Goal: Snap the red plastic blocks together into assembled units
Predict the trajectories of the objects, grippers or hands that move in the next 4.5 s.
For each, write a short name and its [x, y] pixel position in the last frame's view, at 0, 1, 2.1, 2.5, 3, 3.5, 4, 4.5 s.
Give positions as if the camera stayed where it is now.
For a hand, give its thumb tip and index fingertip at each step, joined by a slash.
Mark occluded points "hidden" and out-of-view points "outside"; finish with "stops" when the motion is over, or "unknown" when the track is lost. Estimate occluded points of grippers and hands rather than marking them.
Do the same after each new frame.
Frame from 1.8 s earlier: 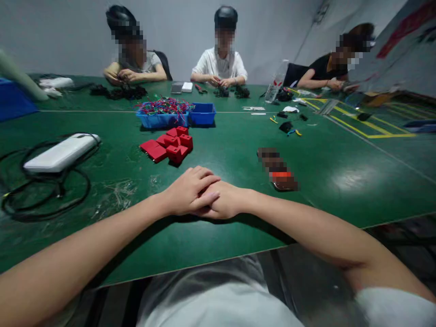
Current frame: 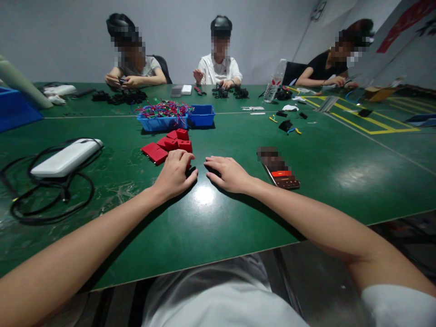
red U-shaped plastic block: [183, 147] [203, 171] [209, 168] stops
left hand: [196, 169]/[195, 160] [210, 187]/[208, 176] [206, 168]/[199, 175] [204, 161]/[204, 169] stops
right hand: [207, 175]/[202, 165] [209, 168]/[204, 168] [208, 164]/[206, 160] [210, 160]/[206, 157] stops

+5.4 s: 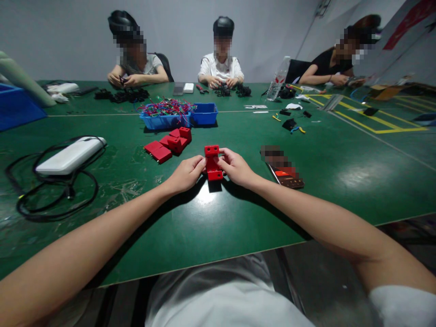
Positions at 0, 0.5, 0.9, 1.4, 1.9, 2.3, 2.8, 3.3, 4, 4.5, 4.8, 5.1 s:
red U-shaped plastic block: [213, 163] [213, 163] [213, 163] [213, 164] [213, 164] [213, 164] [213, 164] [213, 163] [213, 166] [204, 161] [209, 158] [211, 155]
left hand: [208, 160]/[204, 171] [208, 160]/[204, 171] [208, 160]/[204, 171] [208, 160]/[204, 171] [208, 161]/[204, 172] [208, 161]/[204, 171] [209, 159]/[205, 171] [208, 160]/[204, 171] [212, 161]/[204, 148] [203, 154]/[200, 146] [206, 156]/[203, 157] [211, 163]/[207, 151]
right hand: [214, 159]/[210, 155] [214, 159]/[210, 155] [214, 159]/[211, 155] [214, 159]/[211, 156] [214, 159]/[211, 155] [214, 159]/[210, 155] [214, 160]/[210, 154] [214, 160]/[210, 154] [212, 160]/[207, 157] [209, 167]/[206, 153] [214, 155]/[214, 150] [221, 142]/[217, 148]

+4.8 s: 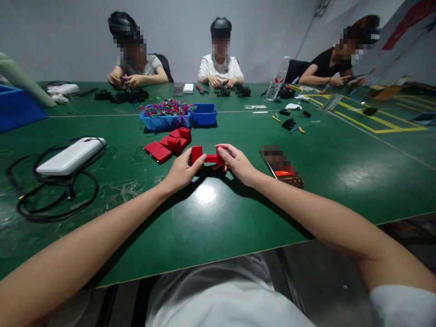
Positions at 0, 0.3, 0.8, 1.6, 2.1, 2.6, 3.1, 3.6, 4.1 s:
red U-shaped plastic block: [209, 158] [210, 155] [209, 155] [210, 164] [216, 165] [206, 157] [215, 166] [212, 164] [202, 159]
left hand: [205, 156]/[202, 157] [211, 163]/[206, 151] [209, 156]/[201, 150] [214, 175]/[211, 147] [215, 176]/[216, 151] [209, 161]/[202, 146] [211, 175]/[215, 151] [213, 174]/[212, 154] [204, 155]/[199, 146]
right hand: [214, 155]/[213, 150] [221, 142]/[217, 148] [210, 169]/[213, 151] [207, 180]/[207, 166] [207, 179]/[207, 164] [211, 172]/[206, 155] [209, 175]/[204, 161] [209, 174]/[203, 158] [205, 177]/[206, 164]

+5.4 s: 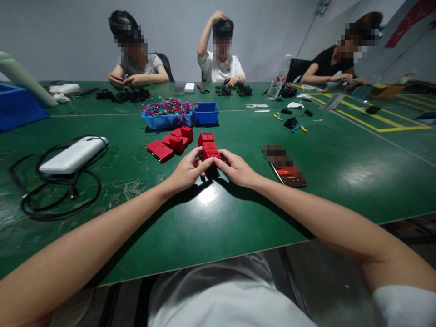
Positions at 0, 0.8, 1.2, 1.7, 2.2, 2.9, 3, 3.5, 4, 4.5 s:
red U-shaped plastic block: [208, 150] [205, 154] [209, 159] [206, 157] [206, 155] [209, 158] [209, 158] [211, 158] [214, 162] [212, 157]
left hand: [215, 161]/[214, 151] [195, 144]/[198, 158] [201, 146]/[199, 163] [216, 159]/[200, 144] [214, 163]/[204, 139] [216, 172]/[209, 139] [217, 170]/[211, 140] [215, 168]/[211, 144] [219, 173]/[216, 148] [214, 166]/[212, 144]
right hand: [213, 161]/[208, 155] [211, 168]/[218, 162] [215, 167]/[212, 152] [209, 172]/[219, 164] [211, 172]/[210, 160] [211, 173]/[207, 165] [211, 173]/[207, 165] [211, 172]/[205, 163] [215, 171]/[208, 160] [218, 168]/[213, 153]

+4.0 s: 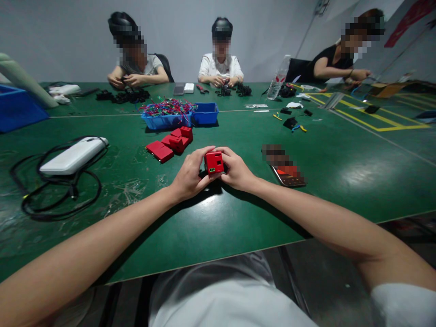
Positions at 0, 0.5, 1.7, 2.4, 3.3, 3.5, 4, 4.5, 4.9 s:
left hand: [218, 174]/[216, 149] [213, 166]/[211, 145] [207, 162]/[205, 151] [207, 161]/[203, 151] [209, 164]/[201, 140] [208, 166]/[204, 144] [212, 166]/[206, 151] [212, 167]/[210, 151] [214, 170]/[214, 153]
right hand: [214, 171]/[208, 160] [217, 168]/[213, 153] [217, 168]/[219, 153] [212, 165]/[215, 145] [211, 169]/[220, 153] [212, 171]/[220, 155] [214, 169]/[220, 155] [214, 170]/[214, 157] [209, 173]/[211, 162]

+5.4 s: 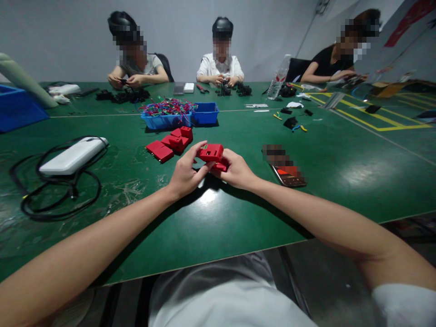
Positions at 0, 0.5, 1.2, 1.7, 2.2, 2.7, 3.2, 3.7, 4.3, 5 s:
red U-shaped plastic block: [215, 157] [210, 158] [210, 157] [207, 160] [205, 159] [205, 161] [205, 158] [202, 159] [206, 161] [208, 160]
left hand: [211, 163]/[208, 143] [204, 155]/[204, 147] [207, 155]/[207, 154] [205, 156]/[205, 153] [201, 158]/[201, 150] [200, 159]/[201, 151] [202, 152]/[199, 147] [200, 152]/[195, 145] [204, 158]/[201, 147] [203, 159]/[202, 142]
right hand: [212, 170]/[208, 158] [209, 175]/[210, 156] [208, 175]/[212, 152] [210, 175]/[214, 161] [215, 171]/[205, 165] [219, 171]/[205, 166] [213, 175]/[206, 152] [216, 176]/[204, 153] [210, 165]/[209, 165] [213, 161]/[208, 162]

